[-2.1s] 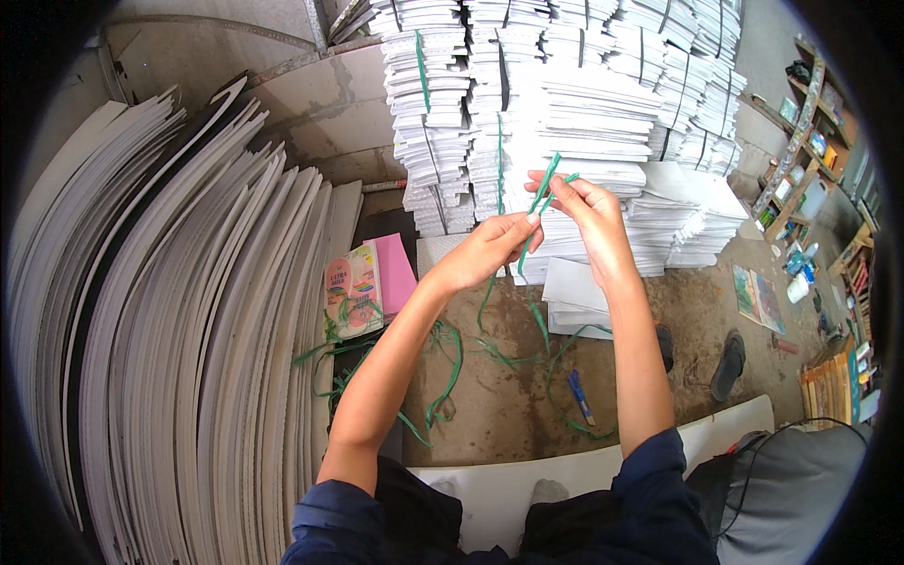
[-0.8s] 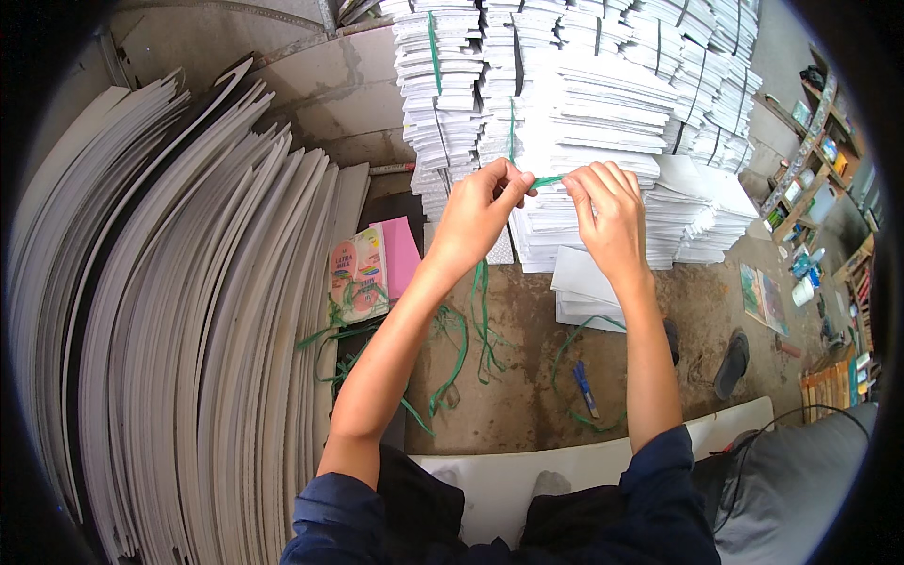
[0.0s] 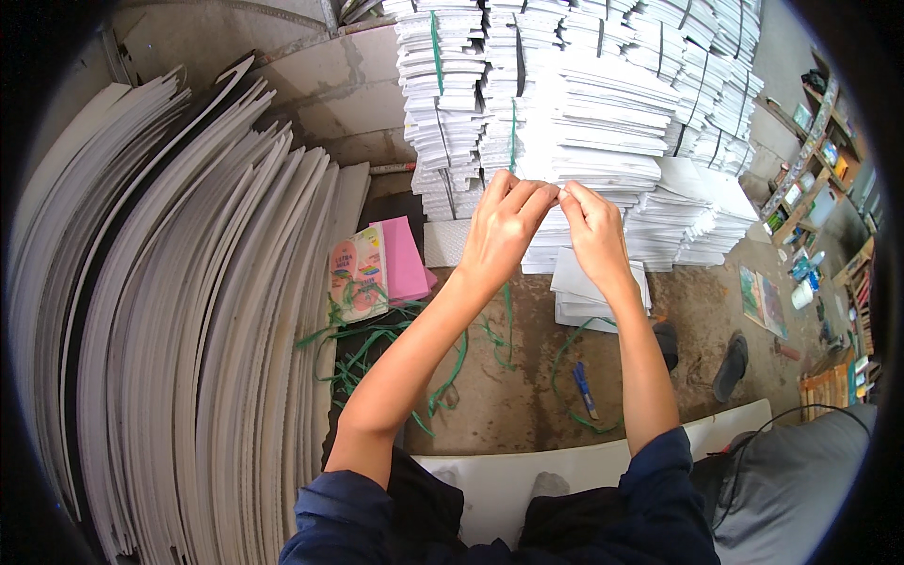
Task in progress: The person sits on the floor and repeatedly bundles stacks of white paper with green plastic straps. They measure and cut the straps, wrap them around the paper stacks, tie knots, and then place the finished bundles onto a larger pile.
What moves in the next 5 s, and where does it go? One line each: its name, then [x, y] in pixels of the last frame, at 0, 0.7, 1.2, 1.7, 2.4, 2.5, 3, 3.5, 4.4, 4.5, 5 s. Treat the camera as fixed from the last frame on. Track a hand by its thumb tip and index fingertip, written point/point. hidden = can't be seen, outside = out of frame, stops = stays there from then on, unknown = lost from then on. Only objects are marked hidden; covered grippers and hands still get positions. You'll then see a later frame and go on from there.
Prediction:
knotted green plastic strap: [506, 299] [492, 289] [517, 254] [503, 265] [499, 269] [497, 269] [522, 195] [523, 194] [539, 244] [540, 244] [516, 272]
left hand: [547, 208]/[553, 193] [536, 207]/[534, 200] [528, 168]/[523, 178] [545, 180]/[540, 189] [545, 197]/[541, 210] [542, 206]/[538, 217] [546, 201]/[532, 194] [551, 194]/[545, 182] [551, 191]/[552, 195] stops
right hand: [566, 194]/[568, 202] [552, 201]/[558, 222] [559, 183]/[569, 147] [555, 190]/[570, 153] [563, 211]/[575, 214] [555, 220]/[568, 223] [565, 198]/[584, 188] [573, 189]/[597, 174] [572, 194]/[589, 175] stops

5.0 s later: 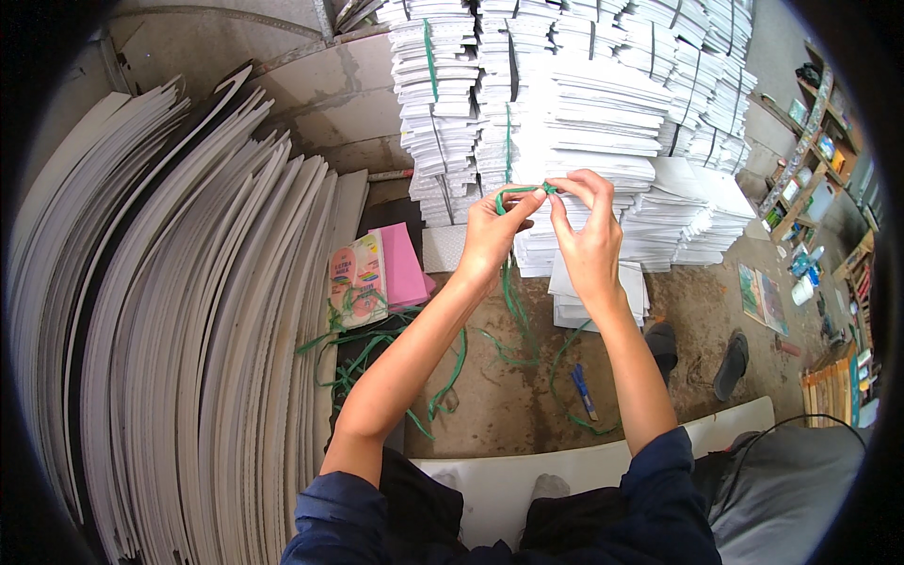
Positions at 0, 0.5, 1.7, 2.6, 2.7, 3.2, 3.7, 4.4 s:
knotted green plastic strap: [507, 275] [512, 266] [509, 281] [538, 196] [534, 189] [538, 204] [480, 296] [517, 201]
left hand: [541, 193]/[542, 197] [533, 190]/[534, 190] [539, 192]/[534, 194] [528, 184]/[534, 200] [521, 179]/[531, 193] [530, 192]/[528, 205] [541, 202]/[533, 204] [547, 203]/[536, 210]
right hand: [560, 200]/[575, 177] [562, 198]/[586, 173] [570, 197]/[587, 175] [560, 190]/[587, 166] [564, 187]/[593, 170] [566, 201]/[594, 191] [551, 203]/[582, 189] [565, 209]/[593, 189]

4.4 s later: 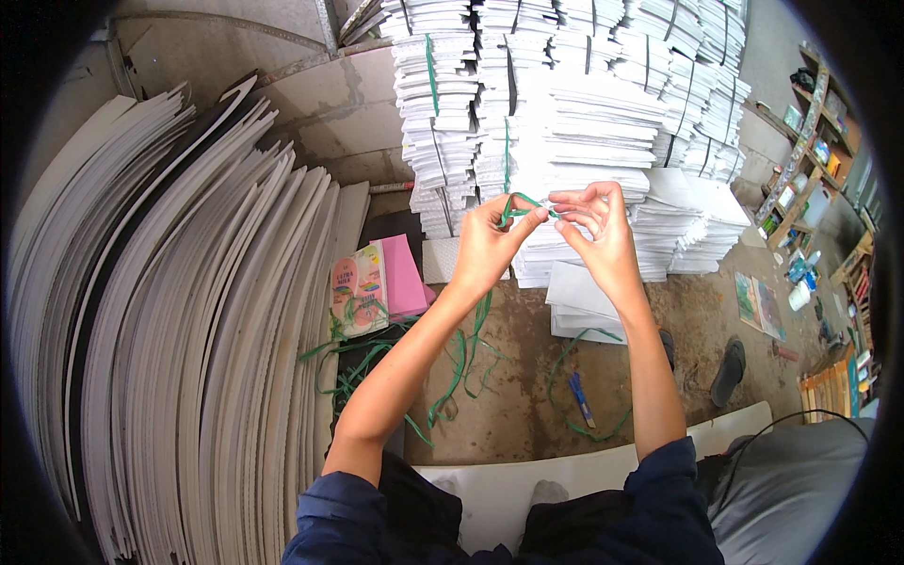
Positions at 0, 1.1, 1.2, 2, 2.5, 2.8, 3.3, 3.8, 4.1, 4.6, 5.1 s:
knotted green plastic strap: [514, 212] [510, 232] [511, 230] [530, 241] [523, 290] [514, 299] [520, 295] [519, 302] [517, 299] [550, 215] [554, 219]
left hand: [543, 213]/[532, 220] [541, 212]/[534, 218] [540, 210]/[533, 216] [552, 228]/[544, 232] [558, 218]/[556, 211] [550, 214]/[547, 212] [551, 220]/[542, 217] [555, 232]/[545, 230] [552, 231]/[549, 229] [532, 210]/[528, 226] [533, 207]/[505, 228]
right hand: [560, 219]/[586, 199] [566, 208]/[595, 193] [567, 208]/[596, 194] [571, 211]/[595, 199] [578, 208]/[604, 203] [580, 207]/[605, 199] [573, 213]/[597, 199] [571, 221]/[601, 204] [572, 215]/[603, 197] [563, 219]/[577, 205] [574, 212]/[610, 203]

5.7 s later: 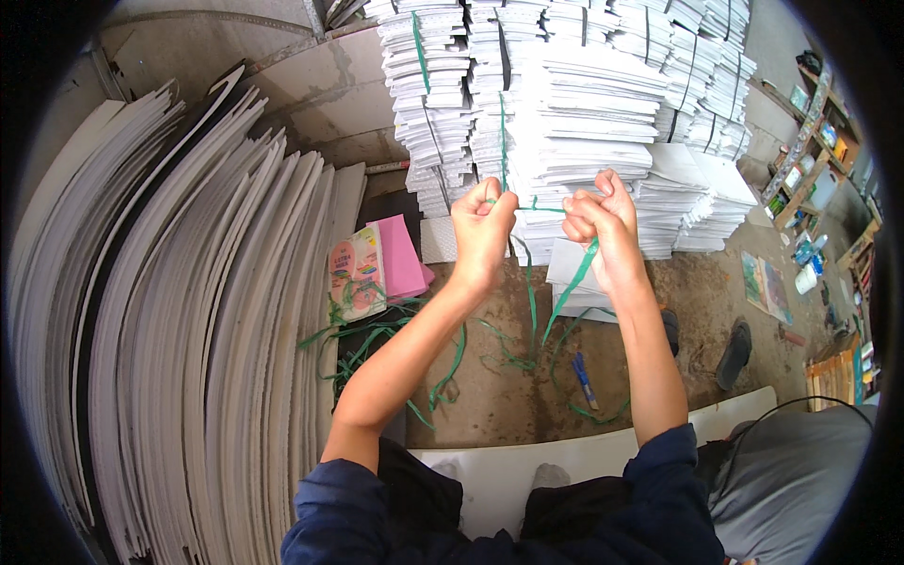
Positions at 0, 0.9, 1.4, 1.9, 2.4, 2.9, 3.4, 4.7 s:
knotted green plastic strap: [541, 209] [506, 280] [559, 315] [552, 340] [647, 376] [636, 383] [638, 335] [481, 362]
green plastic strap: [552, 363] [552, 363] [552, 363] [552, 363] [552, 363] [576, 362] [620, 321] [472, 227]
left hand: [520, 198]/[490, 219] [341, 272]/[330, 277] [550, 314]/[543, 329] [455, 313]/[446, 315] [567, 331]/[563, 318] [588, 319]/[587, 327] [602, 333]/[602, 341] [499, 257]/[512, 264]
right hand: [571, 201]/[604, 191] [664, 275]/[667, 276] [573, 315]/[579, 315] [666, 368]/[669, 372] [656, 391]/[654, 387] [648, 393]/[641, 388] [623, 352]/[616, 346] [532, 268]/[524, 264]

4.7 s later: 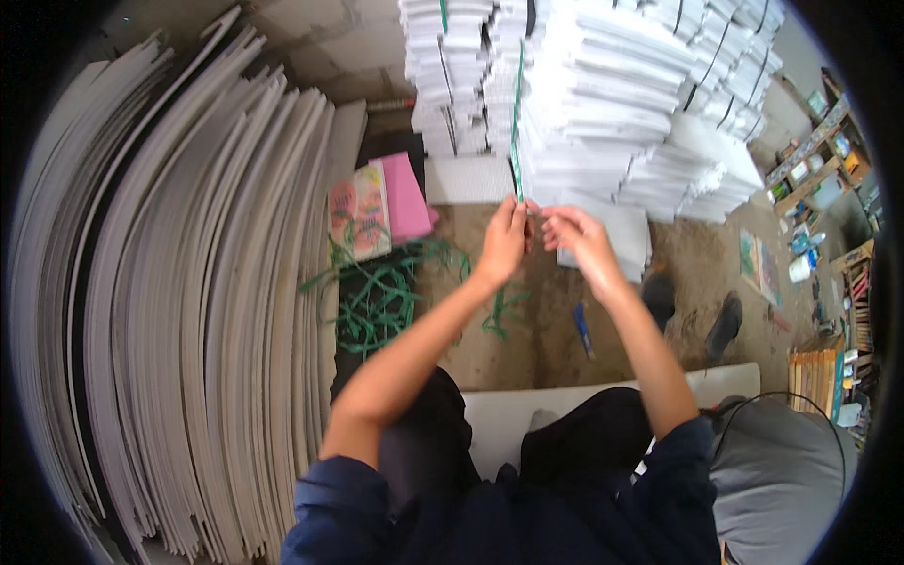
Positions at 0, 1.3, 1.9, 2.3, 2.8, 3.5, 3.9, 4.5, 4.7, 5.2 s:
knotted green plastic strap: [497, 311] [498, 319] [582, 196] [567, 247] [548, 271] [562, 215] [577, 200] [532, 283] [524, 284] [560, 209]
green plastic strap: [517, 181] [459, 304] [469, 136] [546, 176] [533, 183] [559, 197] [579, 194] [533, 272] [526, 275] [566, 202]
left hand: [521, 206]/[531, 214] [458, 302]/[464, 307] [455, 149]/[470, 158] [531, 184]/[549, 192] [525, 195]/[546, 199] [543, 212]/[550, 230] [563, 213]/[570, 210] [555, 208]/[547, 242] [549, 209]/[549, 239] [547, 206]/[547, 214]
right hand: [554, 221]/[544, 216] [512, 309]/[518, 312] [636, 175]/[619, 158] [577, 214]/[566, 223] [546, 231]/[552, 243] [563, 218]/[562, 176] [570, 205]/[573, 184] [574, 212]/[587, 184] [573, 213]/[583, 189] [566, 213]/[581, 185]

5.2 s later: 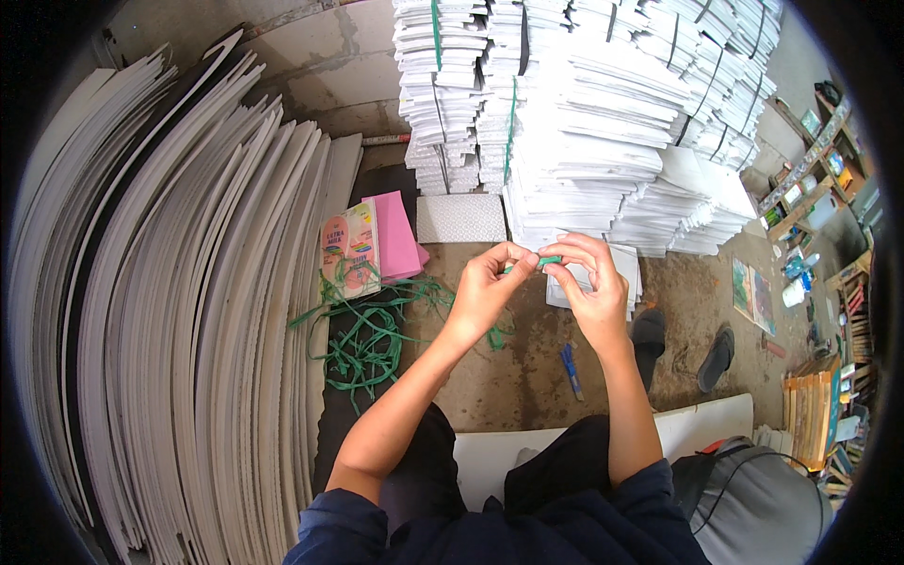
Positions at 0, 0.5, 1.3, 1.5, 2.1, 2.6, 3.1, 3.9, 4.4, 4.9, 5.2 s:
knotted green plastic strap: [545, 261] [556, 257] [543, 249] [542, 251] [531, 251] [537, 254] [543, 263] [497, 326] [502, 333] [507, 342] [499, 353]
green plastic strap: [548, 260] [557, 256] [543, 247] [543, 250] [531, 250] [537, 253] [543, 260] [492, 329] [496, 332] [503, 339] [495, 350]
left hand: [532, 258]/[533, 265] [539, 264]/[544, 271] [526, 267]/[537, 246] [532, 264]/[537, 250] [524, 256]/[524, 255] [526, 261]/[524, 253] [531, 274]/[529, 262] [527, 260]/[531, 262] [523, 264]/[526, 277] [522, 267]/[523, 283] [520, 273]/[514, 291]
right hand: [551, 266]/[567, 238] [576, 244]/[596, 240] [546, 256]/[565, 252] [547, 256]/[565, 251] [532, 266]/[545, 262] [539, 264]/[560, 259] [552, 261]/[574, 256] [542, 263]/[562, 247] [535, 273]/[556, 265] [535, 274]/[548, 286] [521, 292]/[544, 296]

